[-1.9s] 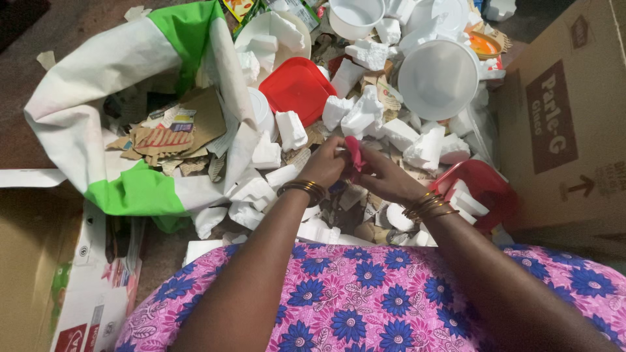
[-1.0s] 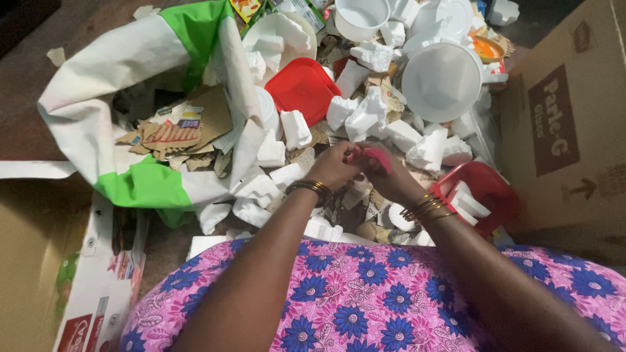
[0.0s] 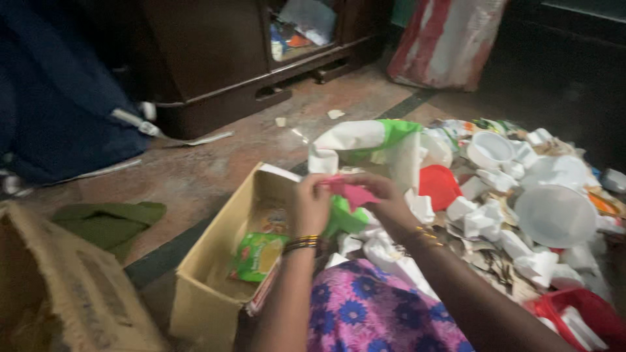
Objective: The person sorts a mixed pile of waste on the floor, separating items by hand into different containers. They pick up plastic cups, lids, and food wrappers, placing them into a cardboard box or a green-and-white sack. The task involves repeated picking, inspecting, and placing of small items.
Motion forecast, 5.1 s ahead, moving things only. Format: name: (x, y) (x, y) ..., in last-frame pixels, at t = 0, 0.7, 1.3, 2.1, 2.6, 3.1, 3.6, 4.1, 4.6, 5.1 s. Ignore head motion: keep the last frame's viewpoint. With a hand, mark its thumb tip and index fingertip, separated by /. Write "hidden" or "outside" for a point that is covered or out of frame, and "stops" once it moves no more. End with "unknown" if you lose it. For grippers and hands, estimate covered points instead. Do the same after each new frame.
pink wrapper: (350, 193) (240, 252) stops
flat white foam slab: hidden hidden hidden (403, 257) (435, 254) (429, 242) (454, 231) (444, 250) (448, 226) (456, 228)
left hand: (325, 184)/(330, 178) (317, 206)/(311, 189) (420, 244)/(419, 230) (376, 270)/(356, 218) (427, 255)/(403, 205) (404, 285)/(386, 240) (426, 281)/(416, 229) (431, 291)/(435, 253) (439, 276)/(428, 248) (423, 238)/(413, 206)
right hand: (357, 203)/(347, 182) (402, 207)/(394, 190) (497, 259)/(494, 254) (472, 271)/(466, 261) (455, 273)/(460, 244) (453, 305)/(450, 271) (446, 285)/(458, 249) (463, 291)/(472, 265) (462, 290)/(468, 254) (473, 255)/(484, 235)

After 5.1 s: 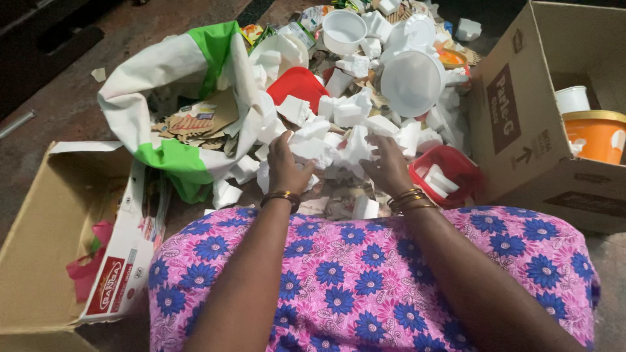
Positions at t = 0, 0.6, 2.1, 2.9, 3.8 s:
translucent red plastic container: (446, 176) (455, 169) (363, 157) (347, 145) (350, 146)
flat white foam slab: (313, 150) (328, 167) stops
left hand: (313, 163)/(290, 132) (327, 177)/(315, 151) (324, 162)/(321, 147) (319, 149)/(318, 137) (332, 148)/(316, 126)
right hand: (363, 163)/(368, 138) (403, 173)/(411, 152) (399, 155)/(394, 141) (380, 148)/(377, 125) (380, 150)/(373, 137)

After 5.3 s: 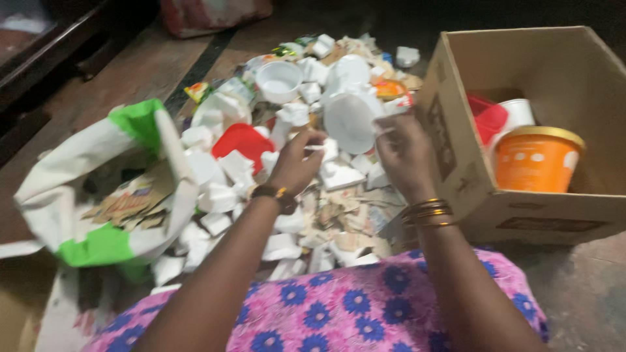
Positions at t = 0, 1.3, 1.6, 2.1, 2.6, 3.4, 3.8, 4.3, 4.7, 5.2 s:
flat white foam slab: (291, 221) (267, 177) (275, 176) (293, 149) (522, 71) hidden hidden hidden hidden hidden
angular white foam piece: hidden hidden hidden hidden hidden (296, 222) (276, 206) (271, 202) (273, 187) (283, 185)
left hand: (322, 153)/(322, 139) (265, 182)/(258, 164) (273, 182)/(262, 159) (289, 167)/(266, 138) (473, 107)/(466, 65) (281, 190)/(277, 174) (282, 221)/(262, 198) (266, 202)/(256, 185) (253, 176)/(249, 170) (274, 184)/(263, 170)
right hand: (380, 137)/(380, 126) (285, 198)/(284, 170) (290, 192)/(292, 173) (307, 156)/(311, 135) (532, 102)/(567, 72) (316, 178)/(312, 162) (290, 205)/(283, 189) (290, 189)/(285, 178) (293, 181)/(288, 170) (300, 170)/(293, 165)

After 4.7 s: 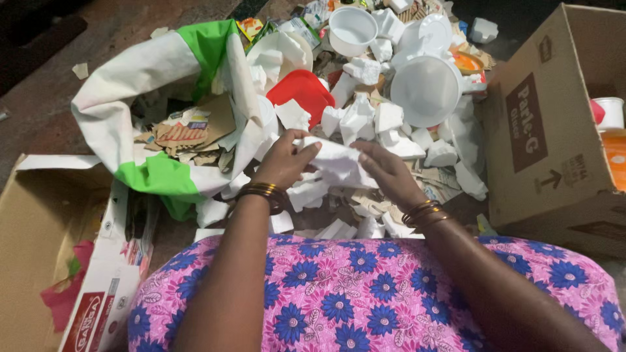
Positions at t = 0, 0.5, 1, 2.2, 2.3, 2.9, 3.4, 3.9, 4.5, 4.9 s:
angular white foam piece: (337, 163) (346, 162) (416, 131) (582, 91) stops
left hand: (319, 147)/(310, 140) (338, 160)/(322, 143) (393, 132)/(371, 112) (403, 150)/(401, 139) (351, 167)/(349, 156) (314, 184)/(307, 161) (302, 168)/(299, 158) (346, 240)/(328, 198) (360, 211)/(331, 177) (344, 191)/(329, 151)
right hand: (361, 160)/(354, 147) (372, 150)/(361, 143) (468, 127)/(460, 112) (444, 132)/(441, 121) (393, 154)/(389, 145) (351, 186)/(345, 165) (361, 175)/(354, 149) (394, 205)/(391, 188) (377, 197)/(379, 158) (413, 225)/(414, 205)

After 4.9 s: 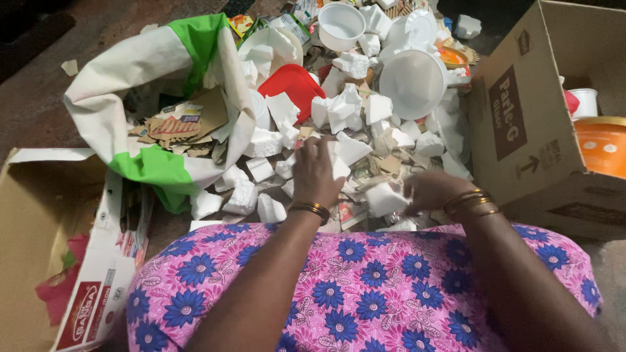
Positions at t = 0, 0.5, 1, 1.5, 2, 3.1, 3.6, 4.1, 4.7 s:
white foam chunk: hidden hidden hidden hidden hidden hidden hidden (326, 181) (361, 150)
left hand: (342, 181)/(327, 142) (343, 212)/(339, 196) (328, 173)/(316, 154) (295, 165)/(292, 151) (282, 203)/(265, 191) (282, 168)/(277, 160) (288, 171)/(277, 151) (295, 173)/(288, 155) (308, 162)/(297, 149)
right hand: (409, 214)/(409, 195) (397, 228)/(394, 184) (358, 183)/(370, 147) (344, 158)/(359, 129) (334, 163)/(335, 141) (352, 171)/(349, 165) (344, 177)/(337, 163) (331, 191)/(316, 153) (360, 155)/(366, 139)

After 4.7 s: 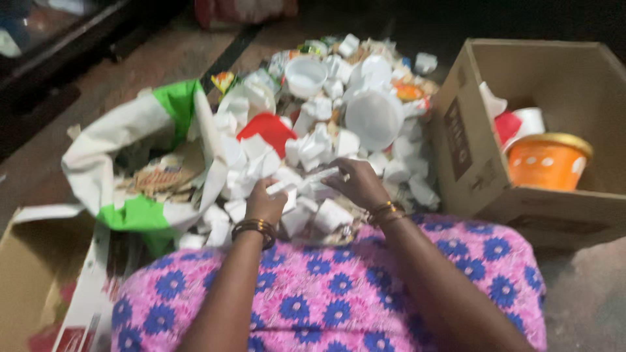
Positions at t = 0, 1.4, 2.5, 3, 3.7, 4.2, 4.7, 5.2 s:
white foam chunk: (319, 178) (569, 118) (569, 118) (569, 118) (569, 118) (569, 118) hidden hidden
small white foam chunk: hidden hidden (280, 201) (286, 191) (527, 113) hidden hidden hidden
left hand: (285, 193)/(274, 183) (277, 182)/(273, 173) (277, 209)/(271, 200) (287, 196)/(275, 186) (533, 93)/(496, 94) (374, 146)/(363, 135) (287, 204)/(281, 195) (307, 211)/(277, 188)
right hand: (324, 182)/(329, 168) (347, 149)/(343, 143) (316, 201)/(311, 192) (332, 182)/(330, 169) (555, 118)/(565, 105) (481, 118)/(486, 105) (324, 201)/(319, 194) (329, 193)/(319, 180)

